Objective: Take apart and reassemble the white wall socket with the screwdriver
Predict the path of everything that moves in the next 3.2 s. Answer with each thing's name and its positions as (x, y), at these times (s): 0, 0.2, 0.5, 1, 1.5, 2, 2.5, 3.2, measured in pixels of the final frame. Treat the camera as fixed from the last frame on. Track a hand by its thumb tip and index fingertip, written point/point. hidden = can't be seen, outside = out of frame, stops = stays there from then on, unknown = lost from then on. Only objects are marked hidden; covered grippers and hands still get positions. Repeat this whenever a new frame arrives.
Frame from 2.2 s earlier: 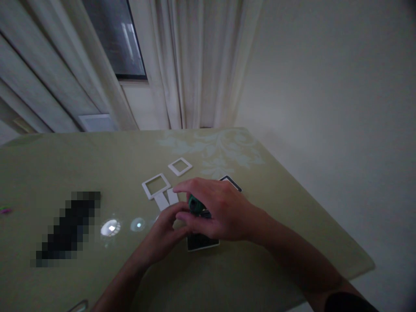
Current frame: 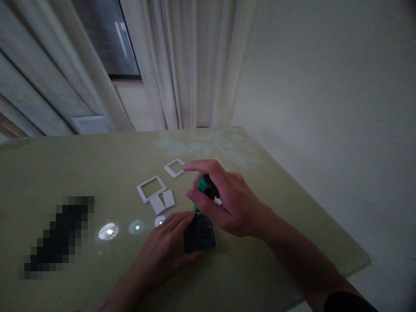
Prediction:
green-handled screwdriver: (203, 192) (203, 191) (203, 189) (203, 189) (204, 189) (208, 185) (212, 174) (218, 209)
black switch module: (200, 234) (199, 235) (199, 235) (200, 230) (201, 234) (198, 228) (166, 201) (168, 201)
left hand: (195, 249)/(197, 216) (194, 248)/(197, 219) (197, 249)/(198, 216) (199, 249)/(199, 214) (197, 252)/(198, 218) (194, 247)/(191, 213) (170, 209)/(162, 191) (173, 212)/(159, 187)
right hand: (189, 195)/(182, 170) (190, 193)/(182, 169) (191, 191)/(183, 167) (191, 189)/(185, 167) (193, 187)/(188, 164) (198, 179)/(195, 158) (221, 164)/(224, 148) (176, 190)/(178, 194)

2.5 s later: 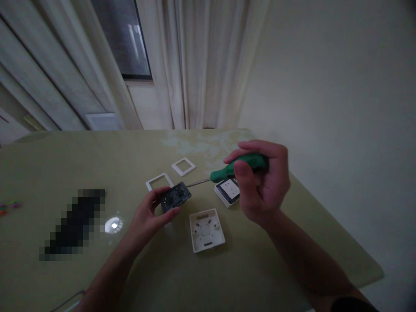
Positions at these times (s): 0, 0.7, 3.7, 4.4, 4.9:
green-handled screwdriver: (228, 172) (225, 208) (221, 211) hidden hidden
black switch module: (175, 198) (178, 197) (196, 213) (216, 219) (209, 218)
left hand: (178, 205)/(170, 188) (182, 209)/(169, 183) (160, 181)/(163, 195) (157, 159)/(162, 167) (181, 206)/(180, 191)
right hand: (236, 163)/(240, 148) (185, 188)/(187, 192) (194, 239)/(186, 188) (211, 244)/(209, 198) (205, 237)/(204, 208)

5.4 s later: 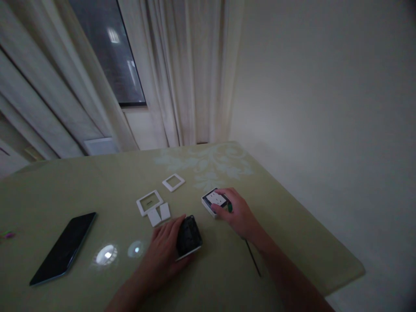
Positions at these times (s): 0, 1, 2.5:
green-handled screwdriver: (238, 224) (215, 229) (185, 211)
black switch module: (187, 236) (159, 205) (159, 205)
white mounting box: (188, 248) (154, 211) (154, 211)
white wall socket with dark rim: (215, 201) (194, 231) (194, 238)
left hand: (189, 251)/(187, 217) (189, 238)/(185, 208) (192, 256)/(190, 218)
right hand: (213, 204)/(214, 193) (201, 254)/(195, 212) (180, 182)/(187, 205)

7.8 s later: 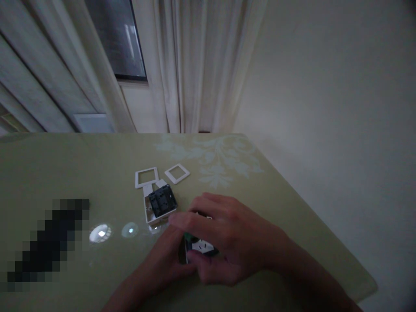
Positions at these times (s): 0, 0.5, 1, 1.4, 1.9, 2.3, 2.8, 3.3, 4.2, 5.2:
green-handled screwdriver: (190, 237) (190, 230) (189, 224) (190, 225) (192, 226) (185, 226) (192, 231) (190, 223) (211, 203) (252, 204)
white wall socket with dark rim: hidden (196, 247) (198, 245) (198, 245) (198, 245) (198, 245) (198, 245) (198, 245) (197, 241) (224, 249)
right hand: (188, 250)/(173, 227) (188, 231)/(170, 218) (184, 234)/(166, 212) (182, 237)/(171, 215) (176, 248)/(175, 216) (173, 254)/(172, 218) (172, 259)/(170, 217) (175, 242)/(172, 214) (197, 209)/(197, 195) (232, 213)/(235, 189)

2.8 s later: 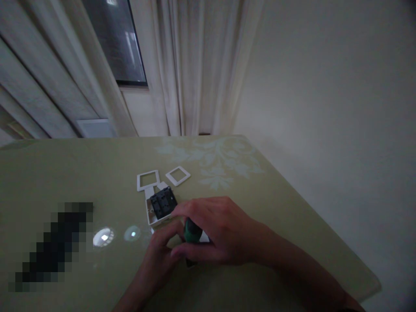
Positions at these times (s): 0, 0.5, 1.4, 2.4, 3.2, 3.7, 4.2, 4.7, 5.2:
green-handled screwdriver: (192, 231) (190, 223) (210, 204) (249, 204) (213, 202) (209, 201) (209, 200) (212, 208) (210, 220)
white wall socket with dark rim: (199, 244) (199, 244) (198, 241) (222, 247) (206, 244) (199, 238) (201, 236) (201, 237) (198, 237)
left hand: (192, 243)/(186, 248) (183, 229)/(188, 229) (190, 243)/(190, 229) (181, 168)/(178, 165) (204, 257)/(207, 224) (200, 254)/(203, 220) (199, 253)/(202, 219) (201, 254)/(204, 221) (198, 248)/(199, 215)
right hand: (173, 259)/(171, 218) (175, 243)/(173, 216) (197, 210)/(196, 197) (229, 212)/(232, 190) (197, 209)/(202, 199) (197, 206)/(201, 198) (195, 206)/(198, 198) (196, 213)/(207, 210) (201, 223)/(203, 223)

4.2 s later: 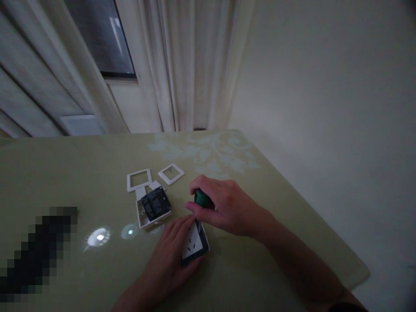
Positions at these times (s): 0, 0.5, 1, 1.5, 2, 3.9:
green-handled screwdriver: (202, 201) (206, 209) (203, 222) (202, 213) (205, 214) (200, 235)
right hand: (187, 208)/(190, 199) (188, 216)/(200, 211) (193, 227)/(196, 225) (189, 221)/(192, 213) (192, 225)/(200, 219) (194, 228)/(193, 222)

